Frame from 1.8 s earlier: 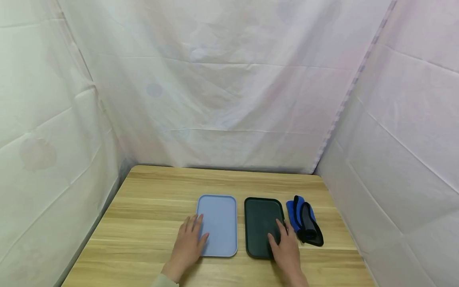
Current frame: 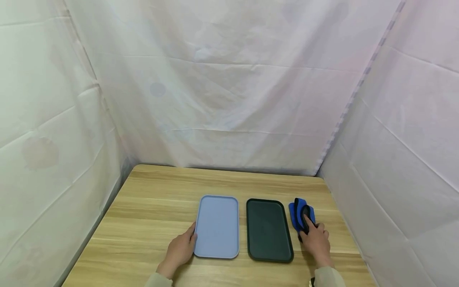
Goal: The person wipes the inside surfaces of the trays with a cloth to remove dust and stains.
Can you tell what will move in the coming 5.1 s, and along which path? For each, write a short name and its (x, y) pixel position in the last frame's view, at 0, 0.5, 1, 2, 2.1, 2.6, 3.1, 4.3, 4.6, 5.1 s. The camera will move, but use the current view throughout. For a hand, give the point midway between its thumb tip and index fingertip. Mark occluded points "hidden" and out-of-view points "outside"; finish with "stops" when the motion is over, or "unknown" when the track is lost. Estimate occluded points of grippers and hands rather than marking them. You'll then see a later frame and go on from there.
blue cleaning cloth with black trim: (305, 221) (305, 220) (305, 221) (294, 215) (290, 215) (273, 214) (255, 214) (230, 213) stops
right hand: (305, 225) (307, 226) (309, 226) (298, 219) (294, 218) (277, 218) (259, 216) (228, 213) (225, 216) (223, 216)

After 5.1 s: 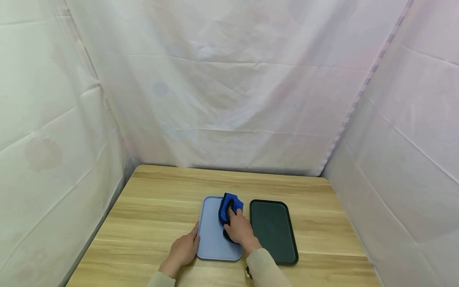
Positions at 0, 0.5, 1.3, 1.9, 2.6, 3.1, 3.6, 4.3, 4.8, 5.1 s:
blue cleaning cloth with black trim: (231, 215) (228, 214) (222, 214) (216, 214) (213, 216) (212, 218) (212, 222) (212, 226) (212, 228) (213, 230)
right hand: (227, 217) (223, 216) (217, 215) (211, 215) (208, 219) (207, 223) (206, 227) (206, 231) (206, 235) (208, 236)

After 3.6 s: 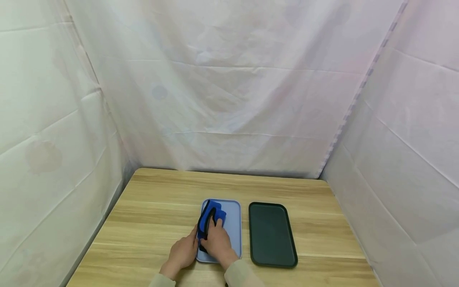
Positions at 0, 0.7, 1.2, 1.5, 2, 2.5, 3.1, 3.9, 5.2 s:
blue cleaning cloth with black trim: (212, 224) (211, 228) (211, 230) (212, 232) (215, 233) (220, 234) (224, 233) (227, 232) (228, 223)
right hand: (205, 229) (205, 233) (205, 237) (207, 239) (212, 240) (216, 240) (221, 240) (224, 238) (226, 227)

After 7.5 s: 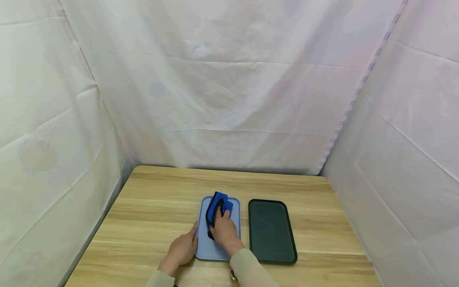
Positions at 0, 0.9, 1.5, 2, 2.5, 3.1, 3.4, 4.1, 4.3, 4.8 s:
blue cleaning cloth with black trim: (219, 215) (215, 216) (213, 217) (213, 220) (212, 223) (212, 226) (211, 226) (212, 230) (212, 230) (216, 230)
right hand: (214, 217) (209, 218) (208, 221) (208, 225) (207, 228) (206, 231) (206, 232) (208, 236) (209, 236) (213, 236)

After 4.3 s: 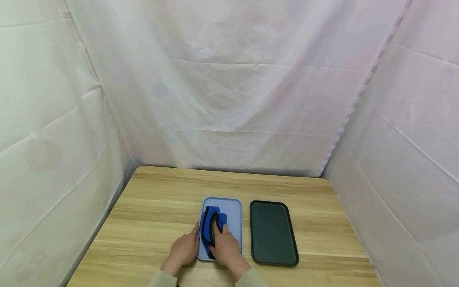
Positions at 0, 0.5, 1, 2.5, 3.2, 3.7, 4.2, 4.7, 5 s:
blue cleaning cloth with black trim: (214, 231) (218, 231) (221, 231) (226, 226) (228, 221) (228, 219) stops
right hand: (210, 237) (214, 237) (218, 237) (223, 230) (225, 225) (226, 222) (224, 220) (222, 219) (220, 219)

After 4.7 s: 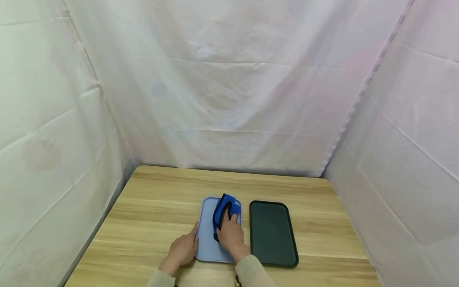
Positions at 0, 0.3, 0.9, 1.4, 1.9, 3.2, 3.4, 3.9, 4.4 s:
blue cleaning cloth with black trim: (226, 217) (225, 217) (220, 217) (216, 217) (214, 217) (213, 223) (213, 225) (212, 227) (212, 229)
right hand: (221, 219) (219, 220) (215, 219) (211, 219) (209, 219) (208, 228) (207, 230) (206, 232) (206, 235)

